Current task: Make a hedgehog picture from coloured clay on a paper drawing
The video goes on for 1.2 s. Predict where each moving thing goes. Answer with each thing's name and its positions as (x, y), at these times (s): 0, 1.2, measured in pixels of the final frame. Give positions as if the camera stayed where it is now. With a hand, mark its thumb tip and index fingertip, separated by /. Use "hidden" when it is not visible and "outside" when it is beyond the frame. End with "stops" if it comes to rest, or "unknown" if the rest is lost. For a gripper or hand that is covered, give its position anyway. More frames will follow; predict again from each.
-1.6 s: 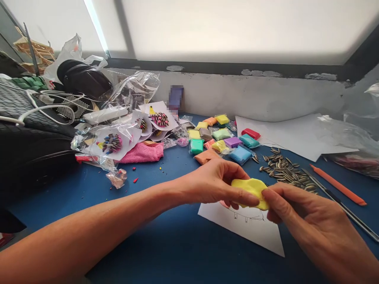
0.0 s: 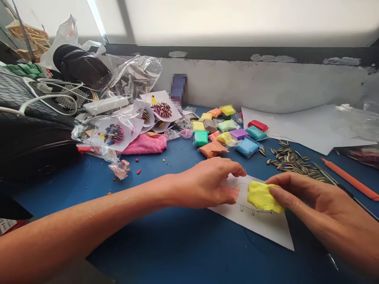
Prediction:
flattened yellow clay: (265, 197) (253, 198)
left hand: (237, 199)/(245, 180) (229, 202)/(249, 191)
right hand: (269, 189)/(261, 190) (255, 187)/(256, 191)

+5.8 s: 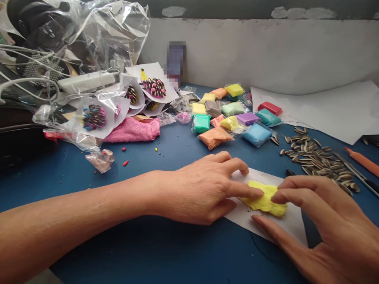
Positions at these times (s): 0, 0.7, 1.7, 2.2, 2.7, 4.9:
flattened yellow clay: (265, 199) (267, 197) (266, 200) (276, 200) (282, 203) (272, 197)
left hand: (235, 201)/(261, 201) (234, 201)/(263, 201) (253, 212)/(276, 197) (270, 253)/(276, 223) (275, 232)/(279, 213) (268, 224)/(279, 192)
right hand: (265, 215)/(273, 200) (274, 200)/(289, 184) (281, 199)/(272, 187) (289, 200)/(268, 187) (298, 199)/(275, 186) (338, 179)/(325, 168)

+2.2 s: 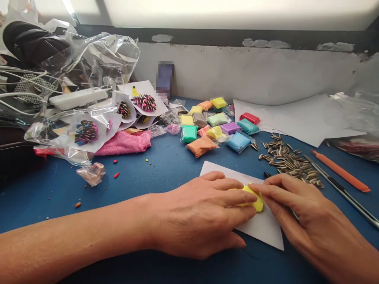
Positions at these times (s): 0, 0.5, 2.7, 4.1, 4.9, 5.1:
flattened yellow clay: (252, 198) (256, 200) (249, 196) (240, 195) stops
small bit of yellow clay: hidden hidden (292, 176) (240, 171) (234, 179) (232, 178)
left hand: (246, 245)/(252, 219) (250, 226)/(254, 210) (246, 221)/(255, 191) (259, 178)/(239, 196) (221, 200)/(232, 173) (220, 200)/(230, 174)
right hand: (262, 198)/(247, 188) (269, 196)/(252, 186) (296, 177)/(287, 168) (238, 186)/(236, 181) (240, 183)/(236, 181) (238, 179)/(236, 180)

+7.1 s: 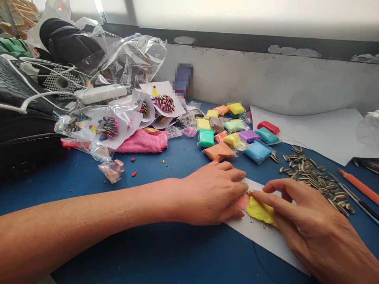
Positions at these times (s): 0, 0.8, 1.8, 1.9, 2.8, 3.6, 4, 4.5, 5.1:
flattened yellow clay: (261, 210) (266, 210) stops
left hand: (242, 215)/(239, 198) (243, 217)/(237, 198) (246, 216)/(257, 197) (246, 214)/(257, 199) (246, 213)/(257, 199) (245, 212)/(248, 201) (244, 214)/(254, 196) (247, 222)/(264, 188) (249, 222)/(264, 195)
right hand: (272, 206)/(253, 194) (289, 205)/(257, 191) (288, 212)/(256, 192) (290, 212)/(256, 192) (305, 226)/(264, 201) (301, 221)/(266, 200) (304, 222)/(268, 200) (295, 215)/(266, 197) (300, 212)/(266, 194)

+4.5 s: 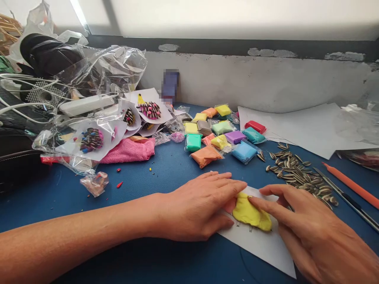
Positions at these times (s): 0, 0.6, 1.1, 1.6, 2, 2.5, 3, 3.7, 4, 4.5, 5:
flattened yellow clay: (250, 212) (251, 213) (251, 213) (252, 213) (251, 213) (250, 212) (252, 212) (248, 211) (255, 218) (258, 223) (247, 213)
left hand: (231, 224)/(247, 188) (233, 224)/(248, 195) (232, 224)/(249, 198) (232, 224)/(249, 193) (237, 231)/(245, 192) (239, 233)/(249, 196) (239, 234)/(248, 191) (239, 241)/(249, 195) (239, 238)/(265, 218) (239, 240)/(267, 216) (241, 245)/(245, 189)
right hand: (278, 214)/(250, 197) (283, 210)/(251, 193) (289, 226)/(270, 222) (291, 227)/(262, 209) (286, 223)/(262, 211) (287, 232)/(270, 226) (292, 230)/(270, 223) (287, 231)/(259, 213) (288, 230)/(261, 217) (282, 217)/(300, 235) (269, 223)/(273, 230)

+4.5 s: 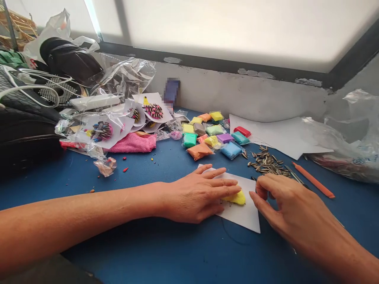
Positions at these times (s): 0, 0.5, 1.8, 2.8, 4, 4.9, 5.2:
flattened yellow clay: (236, 197) (229, 192) (233, 189) (230, 191) stops
left hand: (222, 209)/(243, 192) (223, 214)/(229, 175) (222, 210)/(236, 192) (222, 214)/(223, 175) (220, 210)/(234, 192) (221, 212)/(233, 175) (221, 213)/(229, 176)
right hand: (253, 192)/(264, 204) (243, 194)/(247, 202) (246, 207)/(235, 201) (250, 191)/(261, 206) (241, 202)/(237, 198) (241, 200)/(244, 194) (243, 198)/(244, 196)

